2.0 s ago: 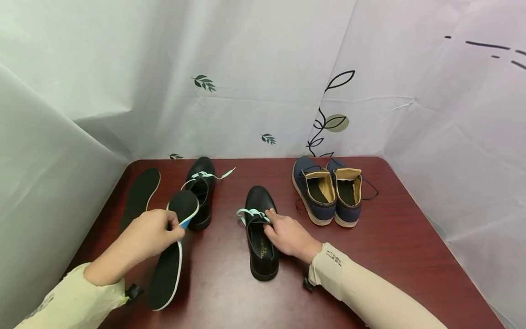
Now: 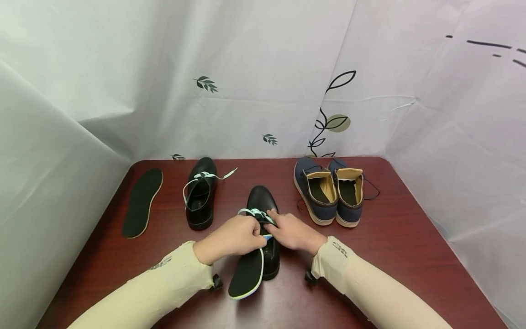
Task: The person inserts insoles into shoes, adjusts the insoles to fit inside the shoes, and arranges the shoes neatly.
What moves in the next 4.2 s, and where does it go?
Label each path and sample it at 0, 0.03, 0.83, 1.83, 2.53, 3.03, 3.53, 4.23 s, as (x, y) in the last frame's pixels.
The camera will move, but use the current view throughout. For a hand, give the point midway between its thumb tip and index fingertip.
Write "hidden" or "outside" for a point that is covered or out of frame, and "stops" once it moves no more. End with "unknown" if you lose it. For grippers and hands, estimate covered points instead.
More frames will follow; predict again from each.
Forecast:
black insole with blue underside: (251, 260) (251, 260) (245, 272) (258, 257) (253, 269) (260, 258) (267, 249) (257, 267)
left hand: (251, 245) (252, 245) (257, 250) (259, 244) (260, 256) (260, 244) (267, 249) (255, 255)

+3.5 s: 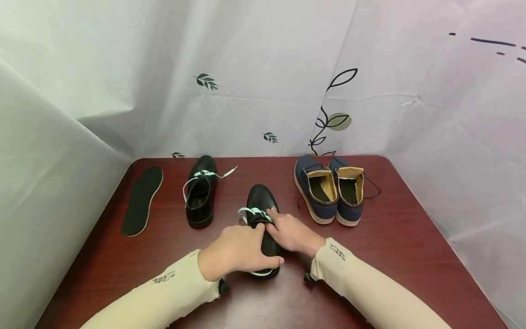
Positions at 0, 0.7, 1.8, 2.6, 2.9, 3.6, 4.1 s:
black insole with blue underside: (267, 249) (257, 266) (270, 242) (267, 246) stops
left hand: (267, 248) (255, 254) (263, 252) (266, 254) (266, 256) (266, 261) (264, 272)

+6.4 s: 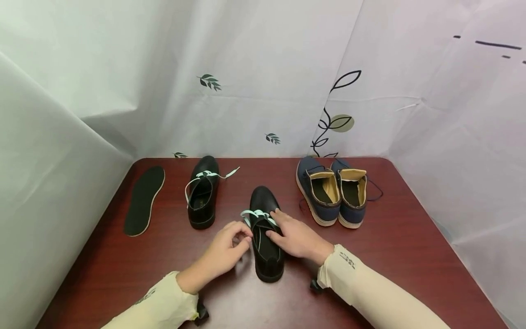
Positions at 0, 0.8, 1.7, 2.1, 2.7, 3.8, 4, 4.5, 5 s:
black leather shoe with mint laces: (266, 233) (263, 230) (246, 192) (234, 182) (236, 186) (236, 189) stops
left hand: (248, 242) (244, 234) (230, 200) (224, 189) (226, 194) (220, 217) (218, 218) (219, 224) (191, 212)
right hand: (264, 223) (262, 278) (239, 238) (231, 221) (230, 222) (229, 221) (228, 221) (228, 220) (210, 209)

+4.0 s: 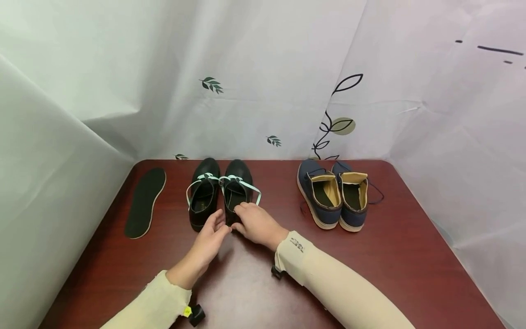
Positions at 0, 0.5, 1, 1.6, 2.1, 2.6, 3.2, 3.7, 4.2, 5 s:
black leather shoe with mint laces: (205, 193) (205, 193) (205, 193) (204, 194) (203, 193) (196, 191) (187, 194) (194, 191) (221, 191) (267, 209)
left hand: (220, 220) (220, 227) (192, 215) (171, 214) (176, 206) (177, 196) (173, 206) (180, 205) (205, 208) (252, 220)
right hand: (229, 224) (229, 223) (211, 212) (189, 221) (194, 232) (195, 236) (197, 244) (205, 249) (227, 258) (267, 276)

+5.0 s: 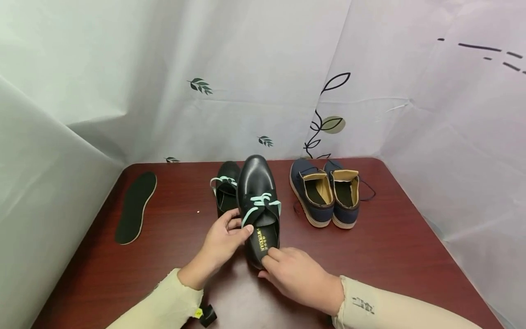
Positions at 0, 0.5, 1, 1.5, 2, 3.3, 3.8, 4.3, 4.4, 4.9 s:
black leather shoe with mint laces: (260, 209) (268, 222) stops
left hand: (245, 221) (253, 226) (254, 230) (252, 227) (252, 227) (251, 226) (252, 226) (246, 237) (242, 238) (192, 218)
right hand: (261, 276) (265, 275) (264, 266) (262, 245) (262, 218) (267, 206) stops

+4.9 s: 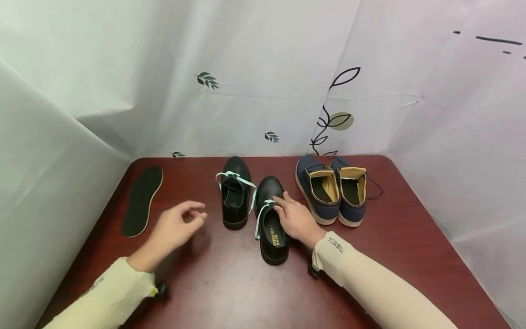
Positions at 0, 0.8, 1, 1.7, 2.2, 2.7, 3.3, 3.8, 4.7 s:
black insole with blue underside: (141, 201) (143, 201) (143, 201) (145, 210) (144, 213) (153, 220) (173, 245) (218, 266) (260, 259)
left hand: (198, 213) (139, 187) (144, 191) (146, 199) (140, 204) (142, 212) (171, 229) (222, 254) (256, 248)

